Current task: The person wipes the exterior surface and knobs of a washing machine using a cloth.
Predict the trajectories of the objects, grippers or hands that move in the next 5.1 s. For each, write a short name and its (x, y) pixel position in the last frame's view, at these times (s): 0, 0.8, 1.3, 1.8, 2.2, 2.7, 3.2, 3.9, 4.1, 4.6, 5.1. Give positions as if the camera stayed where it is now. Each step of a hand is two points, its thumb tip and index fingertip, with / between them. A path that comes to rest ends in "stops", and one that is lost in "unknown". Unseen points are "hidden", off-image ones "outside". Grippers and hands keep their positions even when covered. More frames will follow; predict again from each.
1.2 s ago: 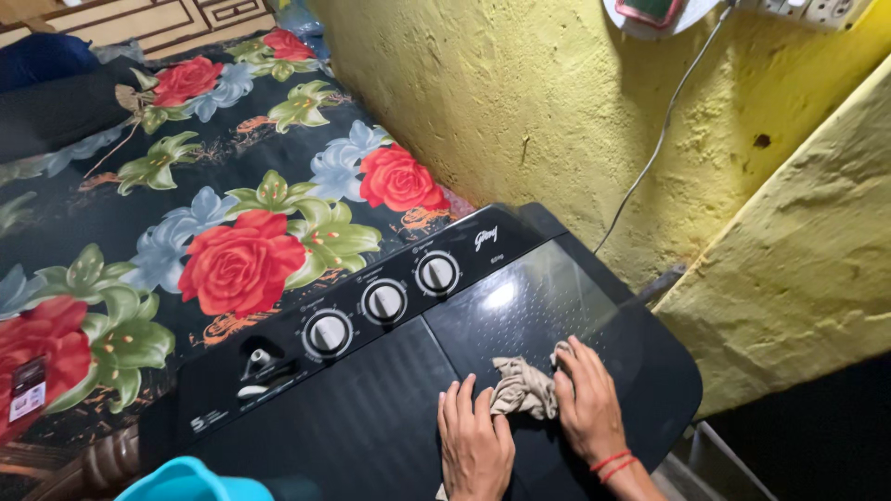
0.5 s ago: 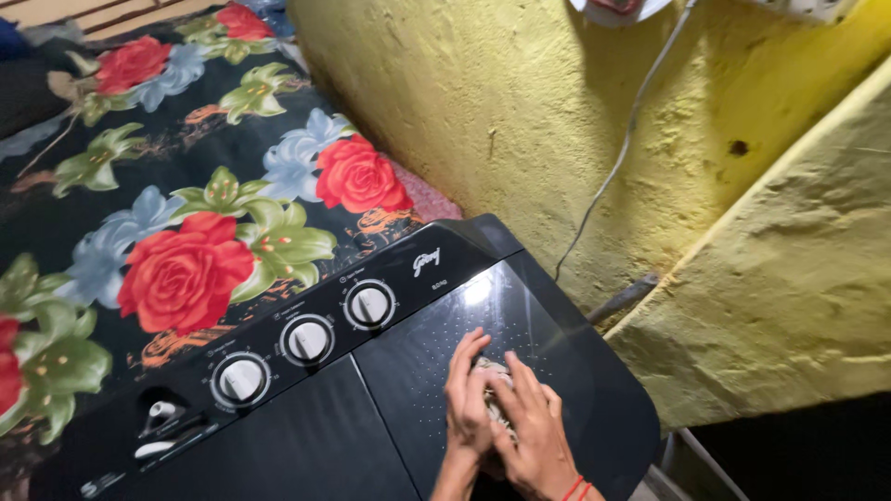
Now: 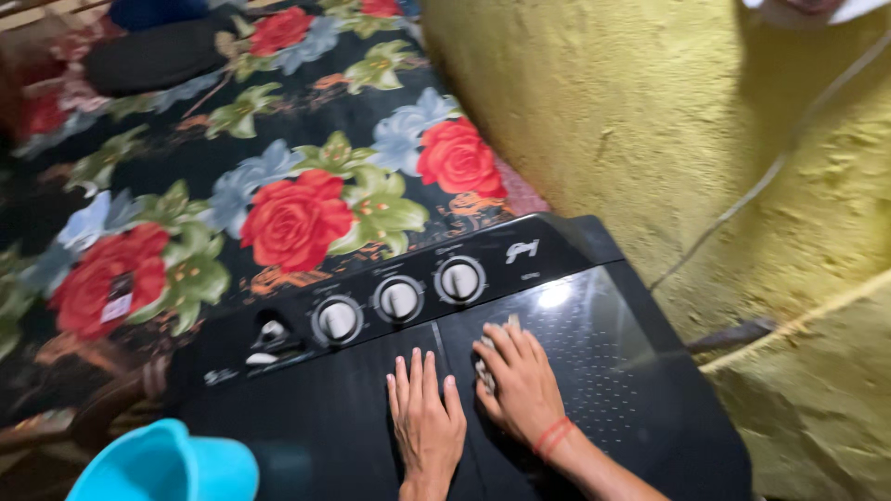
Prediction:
beige cleaning cloth: (496, 356) (497, 325) (576, 292) (509, 300) (405, 332) (330, 368) (404, 336) (557, 272) (543, 264) (550, 239) (586, 266)
left hand: (450, 379)/(428, 354) (458, 371)/(434, 348) (493, 361)/(468, 336) (401, 384)/(379, 360) (350, 402)/(331, 377) (354, 414)/(328, 380) (420, 392)/(400, 352) (556, 331)/(538, 297) (547, 321)/(518, 292) (553, 314)/(516, 284) (589, 344)/(533, 298)
right hand: (481, 383)/(478, 344) (498, 311)/(501, 294) (579, 280)/(592, 254) (500, 304)/(519, 279) (395, 340)/(409, 314) (326, 381)/(322, 350) (404, 352)/(399, 325) (559, 283)/(560, 255) (546, 260)/(550, 233) (560, 208)/(556, 202) (601, 257)/(596, 241)

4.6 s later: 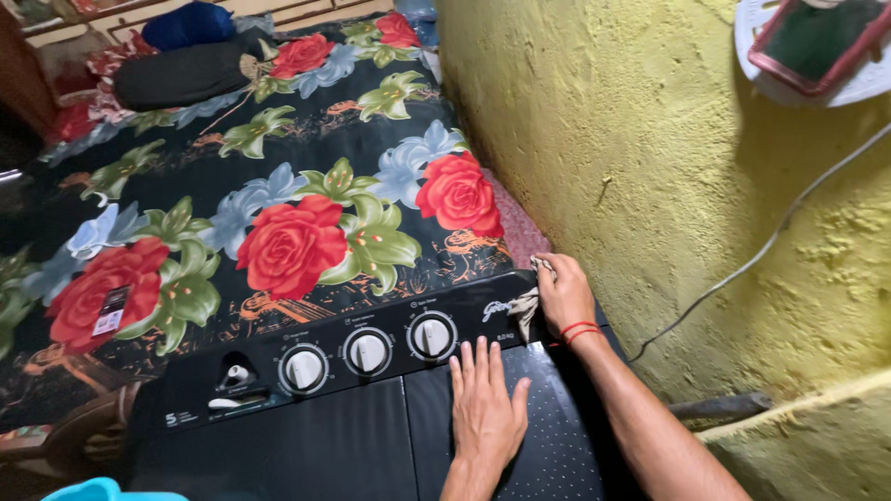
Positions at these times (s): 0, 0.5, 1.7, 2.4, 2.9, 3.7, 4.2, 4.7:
beige cleaning cloth: (530, 296) (565, 329) (594, 488) (603, 494) outside outside outside outside
dark dotted washing machine lid: (532, 431) (532, 431) (532, 431) (532, 431) (532, 431) (532, 431) (532, 431) (542, 479)
left hand: (525, 382)/(489, 345) (559, 420)/(505, 362) outside outside outside outside outside outside
right hand: (541, 267)/(539, 259) (581, 321)/(577, 303) outside/(604, 474) outside/(622, 495) outside outside outside outside

